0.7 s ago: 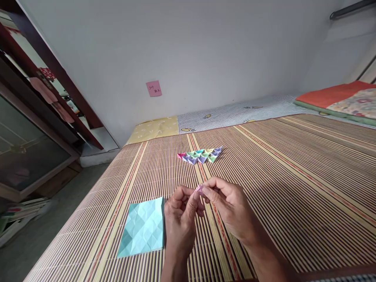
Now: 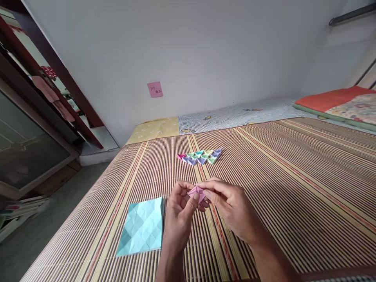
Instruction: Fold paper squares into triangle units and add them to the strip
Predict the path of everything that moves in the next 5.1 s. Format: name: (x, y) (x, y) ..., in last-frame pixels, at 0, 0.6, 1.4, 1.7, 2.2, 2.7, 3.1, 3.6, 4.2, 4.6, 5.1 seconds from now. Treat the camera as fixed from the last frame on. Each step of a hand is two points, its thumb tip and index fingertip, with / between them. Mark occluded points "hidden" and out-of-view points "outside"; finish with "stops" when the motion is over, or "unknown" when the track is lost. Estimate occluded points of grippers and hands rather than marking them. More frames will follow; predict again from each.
pink folded paper unit: (197, 193) (202, 197) (200, 194) (198, 190) (202, 191) (199, 189) (200, 189) (200, 188) (205, 188) (205, 189) (208, 192)
left hand: (198, 190)/(196, 191) (204, 191)/(204, 195) (193, 186)/(196, 186) (186, 184)/(192, 183) (200, 186)/(202, 186) (200, 186)/(199, 187) (203, 187)/(200, 189) (205, 188)/(201, 190) (207, 187)/(205, 189) stops
right hand: (203, 189)/(194, 188) (208, 190)/(202, 191) (208, 190)/(201, 193) (210, 188)/(203, 190) (212, 186)/(207, 186) (211, 184)/(208, 190) (214, 187)/(205, 190) (210, 188)/(205, 196) (217, 184)/(213, 191) (215, 184)/(209, 190) (216, 187)/(211, 192)

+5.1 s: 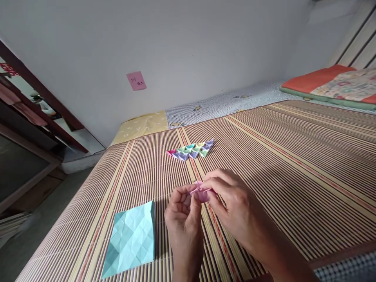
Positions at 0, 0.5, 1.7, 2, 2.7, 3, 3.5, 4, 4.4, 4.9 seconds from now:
pink folded paper unit: (200, 193) (201, 193) (194, 192) (194, 191) (196, 195) (196, 200) (195, 200) (198, 201) (195, 200) (192, 199)
left hand: (200, 190)/(198, 190) (200, 189)/(198, 190) (202, 193)/(196, 184) (196, 188)/(192, 183) (191, 189)/(195, 188) (188, 184)/(202, 184) (189, 188)/(200, 184) (187, 185)/(200, 184) (185, 186)/(196, 185) (183, 188)/(194, 180)
right hand: (208, 185)/(203, 192) (211, 187)/(202, 193) (202, 191)/(200, 204) (199, 188)/(197, 200) (202, 188)/(198, 198) (201, 190)/(197, 203) (197, 193)/(196, 207) (203, 193)/(196, 196) (201, 192)/(195, 196) (204, 196)/(194, 201)

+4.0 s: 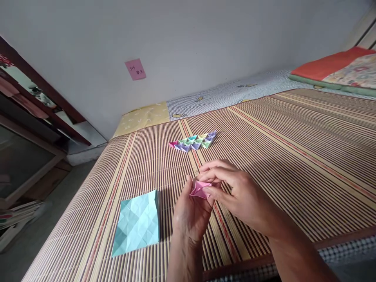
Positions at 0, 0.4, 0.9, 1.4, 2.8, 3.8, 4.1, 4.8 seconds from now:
pink folded paper unit: (200, 190) (198, 189) (195, 188) (193, 186) (227, 163) (218, 137) stops
left hand: (190, 175)/(202, 174) (187, 176)/(199, 175) (185, 178)/(196, 171) (186, 177)/(193, 168) (183, 179)/(189, 177) stops
right hand: (206, 182)/(199, 185) (204, 181)/(198, 185) (207, 185)/(197, 189) (207, 198)/(193, 194) (231, 158)/(231, 164) (216, 135)/(216, 131) (215, 136)/(216, 133) (211, 134)/(212, 130)

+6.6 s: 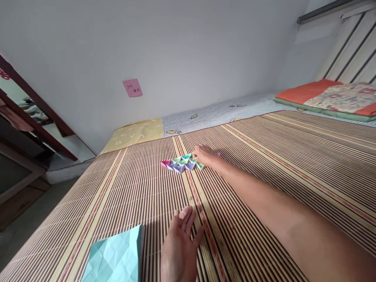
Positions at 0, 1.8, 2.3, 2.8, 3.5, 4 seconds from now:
right hand: (192, 159)/(191, 153) (201, 156)/(201, 151) (200, 155)/(200, 150) (213, 152)/(213, 148) (211, 154)/(211, 148) (211, 154)/(210, 149)

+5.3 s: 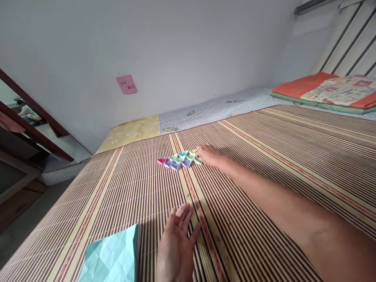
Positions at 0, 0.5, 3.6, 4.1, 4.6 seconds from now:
light blue paper square: (111, 257) (111, 257) (111, 257) outside (169, 210)
right hand: (196, 160)/(195, 155) (196, 160)/(196, 155) outside outside (184, 199)/(185, 197)

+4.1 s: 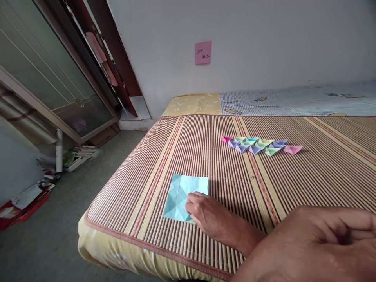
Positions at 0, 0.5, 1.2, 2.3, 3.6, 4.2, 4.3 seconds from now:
light blue paper square: (184, 197) (248, 173) (288, 173) (287, 168) (294, 174) (282, 174) (283, 174)
right hand: (193, 210)/(191, 222) (276, 169)/(271, 169) (324, 175)/(309, 173) (333, 181)/(346, 200) (332, 177)/(326, 153) (330, 180)/(328, 181) (339, 175)/(329, 176)

